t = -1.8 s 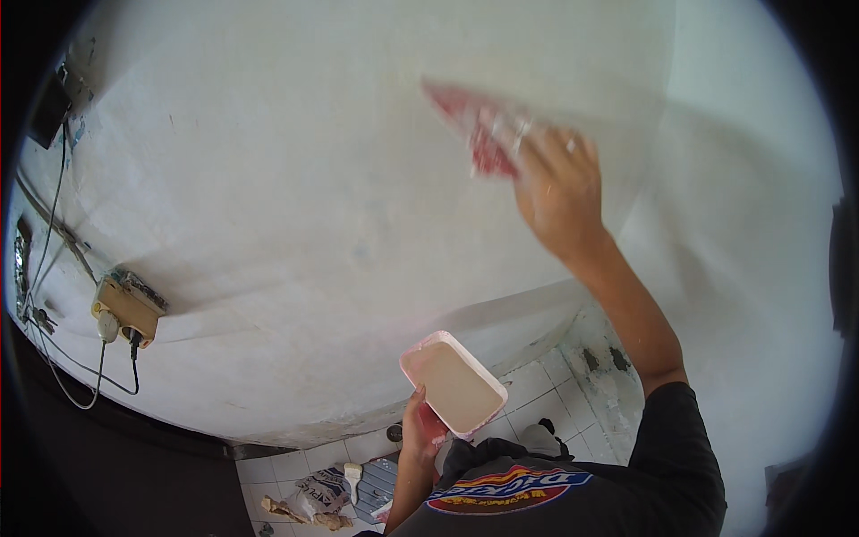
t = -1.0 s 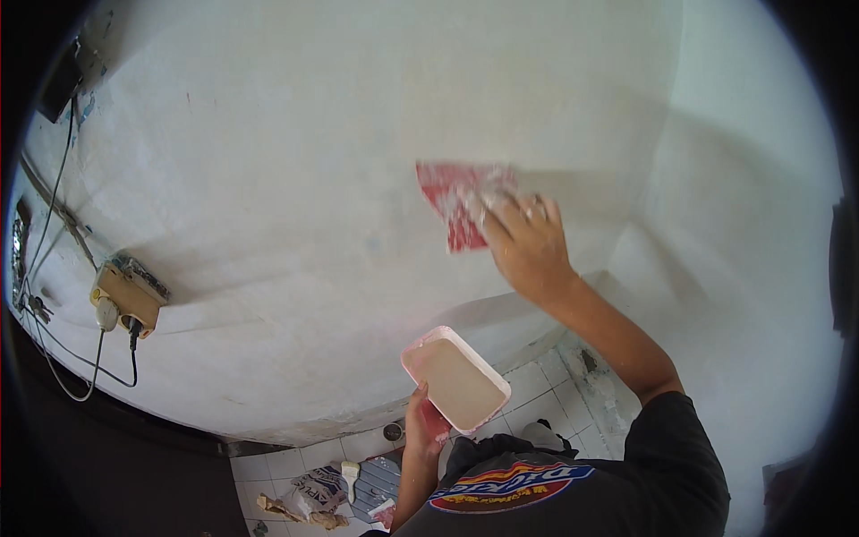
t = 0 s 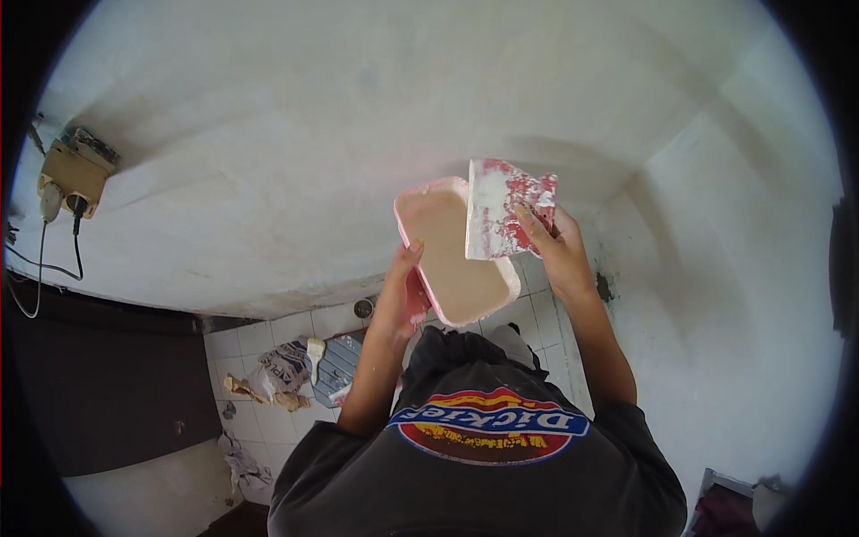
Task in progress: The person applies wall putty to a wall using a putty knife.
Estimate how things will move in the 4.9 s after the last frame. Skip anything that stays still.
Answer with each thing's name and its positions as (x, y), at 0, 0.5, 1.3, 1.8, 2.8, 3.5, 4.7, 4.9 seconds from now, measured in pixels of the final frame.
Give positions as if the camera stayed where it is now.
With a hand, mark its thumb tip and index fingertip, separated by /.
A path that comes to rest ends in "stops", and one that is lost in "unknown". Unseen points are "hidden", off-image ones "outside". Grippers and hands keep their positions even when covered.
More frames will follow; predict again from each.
red putty knife: (506, 208) (534, 279) (548, 226) (524, 227) (508, 288) (514, 253) (443, 29) (498, 9)
pink rectangular putty tub: (454, 252) (452, 261) (454, 262) (460, 264) (466, 257) (444, 282) stops
left hand: (415, 241)/(433, 233) (410, 239)/(435, 235) (425, 242)/(428, 235) (457, 234)/(436, 222) (459, 227)/(443, 233) (405, 267)/(415, 253) stops
right hand: (525, 208)/(515, 205) (562, 291)/(555, 280) (562, 218)/(558, 198) (529, 206)/(528, 190) (505, 262)/(498, 260) (526, 251)/(515, 227) (484, 65)/(476, 29) (517, 42)/(511, 3)

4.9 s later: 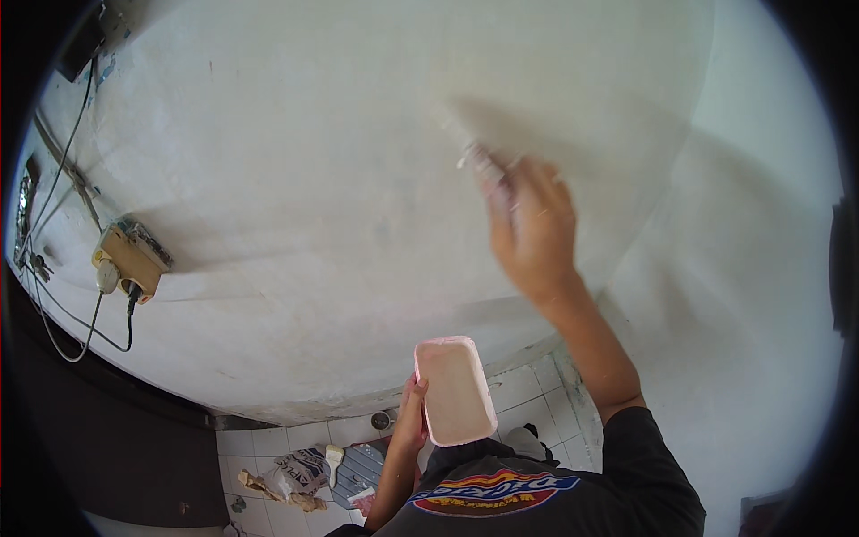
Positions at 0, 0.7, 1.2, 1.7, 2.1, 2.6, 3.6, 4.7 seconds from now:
red putty knife: (481, 158) (531, 102) (541, 90) (561, 109) (513, 155) (538, 159) (534, 325) (506, 350)
pink rectangular putty tub: (455, 391) (452, 393) (452, 393) (449, 393) (451, 392) (448, 392) (448, 370) (454, 388)
left hand: (420, 380)/(431, 369) (417, 384)/(428, 371) (417, 382)/(429, 372) (415, 381)/(429, 373) (417, 379)/(431, 371) (411, 381)/(427, 371) (413, 365)/(421, 353) (438, 365)/(427, 355)
right hand: (498, 185)/(490, 152) (546, 157)/(533, 114) (555, 140)/(543, 109) (570, 158)/(559, 121) (546, 181)/(531, 144) (562, 188)/(546, 154) (543, 325)/(537, 319) (519, 331)/(515, 312)

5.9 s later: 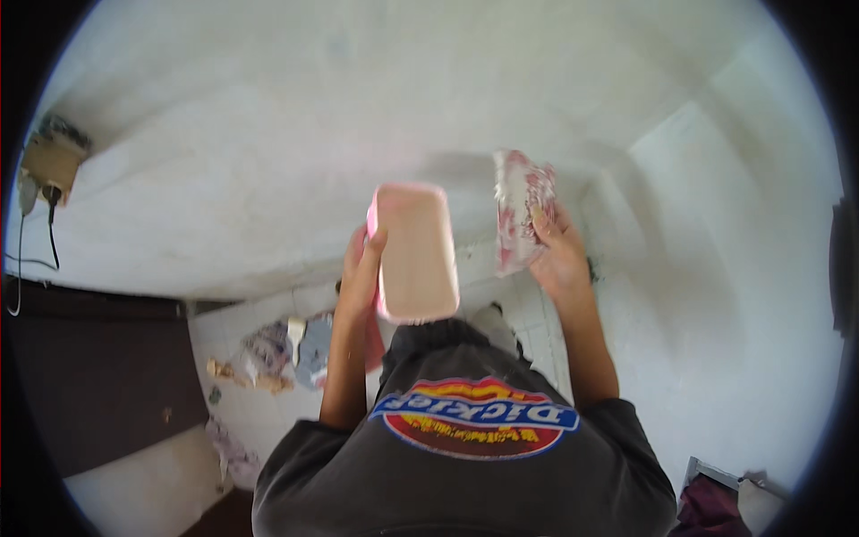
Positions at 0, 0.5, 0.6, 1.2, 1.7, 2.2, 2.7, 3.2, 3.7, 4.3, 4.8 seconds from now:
red putty knife: (522, 208) outside (543, 12) outside (475, 51) (487, 22) (503, 62) (465, 39) (487, 46) (590, 15) (467, 150)
left hand: (379, 230)/(385, 222) (383, 238)/(391, 225) (382, 239)/(388, 224) (382, 237)/(389, 223) (378, 248)/(384, 233) (377, 247)/(386, 231) (374, 248)/(390, 234) (377, 245)/(393, 233) (377, 250)/(390, 234) (366, 247)/(384, 238) (360, 249)/(378, 234)
right hand: (537, 212)/(524, 189) (598, 35)/(612, 16) (553, 51)/(563, 32) (502, 38)/(513, 24) (505, 79)/(498, 52) (528, 47)/(531, 27) (536, 84)/(530, 59) (512, 55)/(506, 38) (524, 67)/(511, 39) (578, 58)/(580, 29) (479, 165)/(475, 146)

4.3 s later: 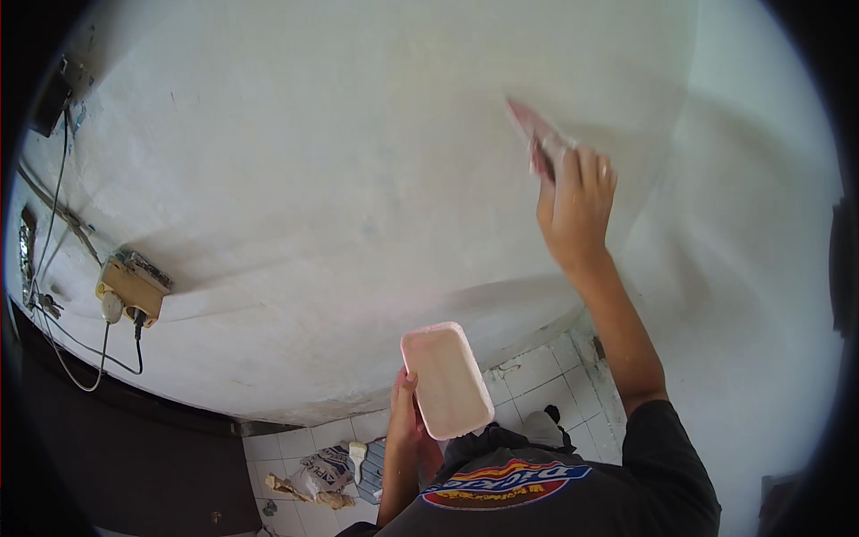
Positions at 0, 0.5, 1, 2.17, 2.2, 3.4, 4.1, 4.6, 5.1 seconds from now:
red putty knife: (540, 137) (473, 285) (468, 351) (509, 428) (508, 428) (453, 453) (468, 431) (500, 292) (374, 242)
pink rectangular putty tub: (447, 380) (439, 376) (448, 371) (502, 441) (500, 441) (468, 465) (430, 455) (399, 448) (396, 454)
left hand: (408, 372)/(424, 363) (403, 375)/(418, 361) (423, 381)/(424, 361) (480, 448)/(480, 424) (479, 449)/(479, 425) (442, 469)/(446, 447) (391, 456)/(408, 436) (360, 453)/(379, 432) (358, 457)/(375, 438)
right hand: (541, 181)/(534, 155) (484, 296)/(479, 280) (482, 361)/(488, 350) (518, 435)/(519, 420) (517, 436)/(517, 420) (458, 462)/(457, 437) (473, 425)/(479, 417) (508, 303)/(513, 279) (410, 255)/(390, 234)

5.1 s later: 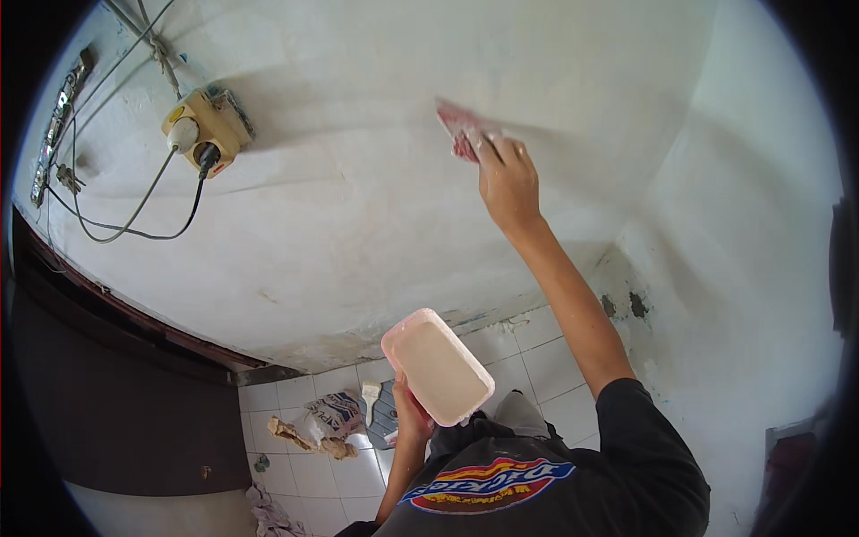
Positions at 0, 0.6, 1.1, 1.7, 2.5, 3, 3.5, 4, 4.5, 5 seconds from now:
red putty knife: (460, 130) (477, 41) (455, 103) (481, 25) (383, 89) (403, 84) (368, 67) (371, 60) (335, 46) (418, 300)
pink rectangular putty tub: (438, 367) (436, 367) (426, 369) (423, 369) (422, 369) (416, 373) (415, 370) (415, 377) (415, 380) (405, 371)
left hand: (398, 369)/(414, 351) (396, 373)/(413, 355) (385, 376)/(406, 358) (385, 378)/(400, 359) (385, 376)/(401, 357) (377, 382)/(397, 363) (378, 380)/(400, 363) (377, 387)/(400, 368) (377, 390)/(394, 370) (369, 384)/(379, 364)
right hand: (490, 146)/(478, 124) (487, 65)/(488, 55) (487, 124)/(472, 95) (477, 56)/(476, 41) (412, 115)/(398, 88) (427, 113)/(409, 89) (401, 87)/(383, 64) (396, 89)/(376, 60) (364, 76)/(349, 50) (426, 278)/(434, 287)

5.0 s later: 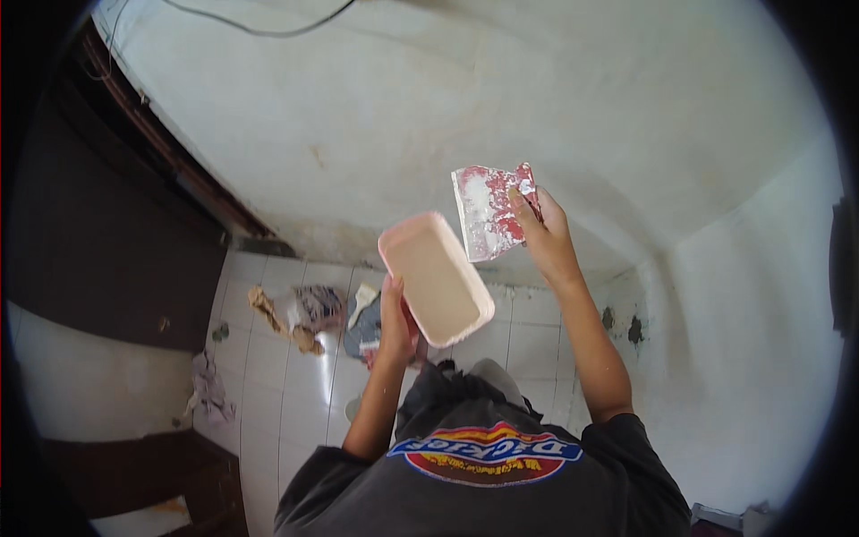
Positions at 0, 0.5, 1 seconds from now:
red putty knife: (493, 209) (478, 338) (464, 381)
pink rectangular putty tub: (435, 279) (445, 348) (439, 383)
left hand: (396, 277)/(409, 263) (412, 345)/(428, 333) (411, 381)/(418, 373)
right hand: (512, 192)/(510, 205) (491, 335)/(494, 335) (469, 376)/(472, 373)

